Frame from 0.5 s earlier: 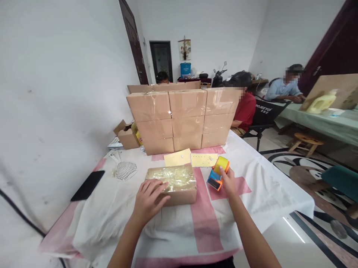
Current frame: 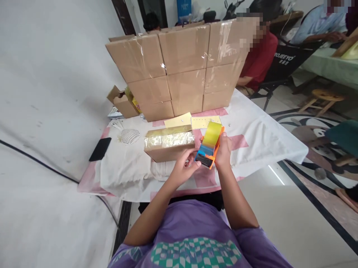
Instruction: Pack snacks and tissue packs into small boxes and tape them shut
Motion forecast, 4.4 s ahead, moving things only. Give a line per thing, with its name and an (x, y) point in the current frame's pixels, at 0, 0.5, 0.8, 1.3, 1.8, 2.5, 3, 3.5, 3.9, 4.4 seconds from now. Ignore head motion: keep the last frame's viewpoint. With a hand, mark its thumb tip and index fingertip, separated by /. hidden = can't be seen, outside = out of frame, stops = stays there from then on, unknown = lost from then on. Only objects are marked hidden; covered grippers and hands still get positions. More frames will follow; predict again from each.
orange and blue tape dispenser: (210, 144) (204, 148) (213, 140) (210, 148) (224, 204) (213, 129) stops
left hand: (201, 161)/(200, 150) (202, 157)/(202, 165) (204, 161)/(203, 170) (199, 168)/(196, 176) (160, 167)/(163, 172) (141, 162)/(145, 164) (168, 174)/(172, 173) (147, 163)/(147, 152) (163, 153)/(161, 141) (163, 154)/(160, 141)
right hand: (223, 131)/(207, 137) (211, 143)/(207, 155) (227, 130)/(214, 139) (231, 134)/(220, 144) (250, 178)/(240, 194) (221, 121)/(226, 123) (158, 169)/(162, 170) (149, 127)/(160, 131) (157, 131)/(161, 133) (154, 129)/(159, 131)

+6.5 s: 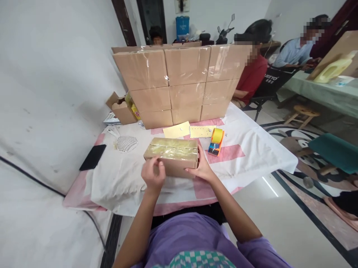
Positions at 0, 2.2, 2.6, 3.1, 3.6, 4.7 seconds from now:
small cardboard box with yellowish tape: (172, 156) (241, 110) stops
small cardboard box with yellowish tape: (123, 109) (120, 107) (106, 114) (163, 150) (178, 145) (179, 149)
white snack pouch: hidden hidden hidden (132, 143) (142, 128) (182, 140)
right hand: (185, 171)/(197, 143) (126, 113)/(130, 104) (114, 124)/(115, 115) (147, 175)/(147, 176) (174, 171)/(174, 175) (200, 134)/(197, 132)

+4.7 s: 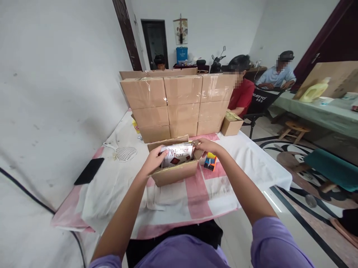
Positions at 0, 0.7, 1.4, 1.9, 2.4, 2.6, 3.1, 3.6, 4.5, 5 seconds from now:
orange and blue tape dispenser: (210, 161) (210, 161) (210, 161) (210, 161) (210, 161) (210, 161) (207, 160) (198, 181) (231, 183) (208, 163)
small cardboard box with yellowish tape: (175, 164) (171, 163) (170, 160) (170, 158) (171, 159) (171, 159) (170, 159) (168, 163) stops
white snack pouch: (178, 154) (171, 157) hidden hidden hidden hidden hidden hidden hidden hidden
left hand: (168, 151)/(169, 152) (139, 175)/(149, 161) (153, 163)/(150, 153) (162, 160)/(155, 145) (164, 156)/(166, 148) (171, 166)/(168, 153) (176, 164)/(175, 154) (195, 193)/(194, 199) (159, 182)/(160, 186) (156, 171)/(152, 165)
right hand: (194, 149)/(192, 147) (194, 147)/(187, 153) (191, 138)/(186, 135) (185, 144)/(182, 138) (192, 153)/(197, 139) (216, 151)/(223, 146) (205, 158)/(205, 159) (204, 184)/(197, 189) (245, 175)/(229, 175) (218, 161)/(215, 157)

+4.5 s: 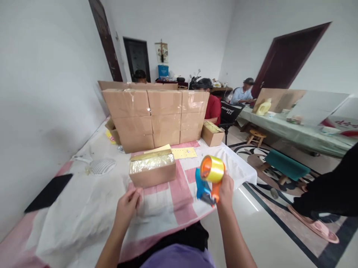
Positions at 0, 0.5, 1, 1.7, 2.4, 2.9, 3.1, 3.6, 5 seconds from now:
orange and blue tape dispenser: (210, 179) (192, 165) stops
small cardboard box with yellowish tape: (152, 168) (152, 168) (149, 167) (155, 165) (148, 169) (144, 171) (142, 170) (145, 169) (147, 169)
left hand: (143, 188)/(144, 193) (141, 176)/(136, 171) (133, 173)/(127, 168) (140, 170)/(140, 167) (134, 182)/(131, 175) (129, 182)/(125, 174) (127, 183)/(122, 174) (130, 183)/(125, 174) (133, 181)/(127, 172)
right hand: (220, 170)/(209, 173) (199, 162)/(196, 160) (150, 163)/(150, 167) (153, 149)/(156, 143) (191, 150)/(188, 150) (182, 153)/(180, 153) (171, 163)/(168, 163) (172, 167)/(167, 167) (174, 172)/(168, 167)

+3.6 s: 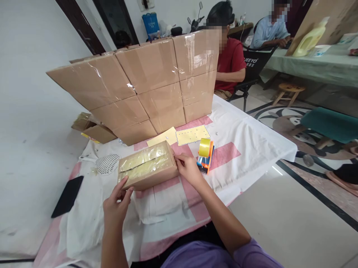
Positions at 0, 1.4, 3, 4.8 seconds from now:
small cardboard box with yellowish tape: (148, 167) (149, 166) (225, 111) (224, 100)
left hand: (132, 188)/(126, 178) (135, 186)/(127, 175) (214, 100)/(208, 84) unknown
right hand: (179, 161)/(172, 162) (182, 166)/(173, 161) (235, 130)/(264, 104) (98, 138)/(103, 126)

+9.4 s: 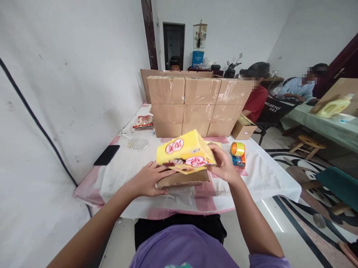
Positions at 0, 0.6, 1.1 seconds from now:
cardboard box with torn flaps: (182, 178) (174, 170) (173, 172)
yellow snack box: (186, 153) (189, 157) (167, 160)
left hand: (167, 192)/(177, 172) (153, 182)/(151, 174) (150, 177)/(149, 172)
right hand: (203, 165)/(204, 152) (207, 164)/(203, 156) (184, 162)/(177, 159)

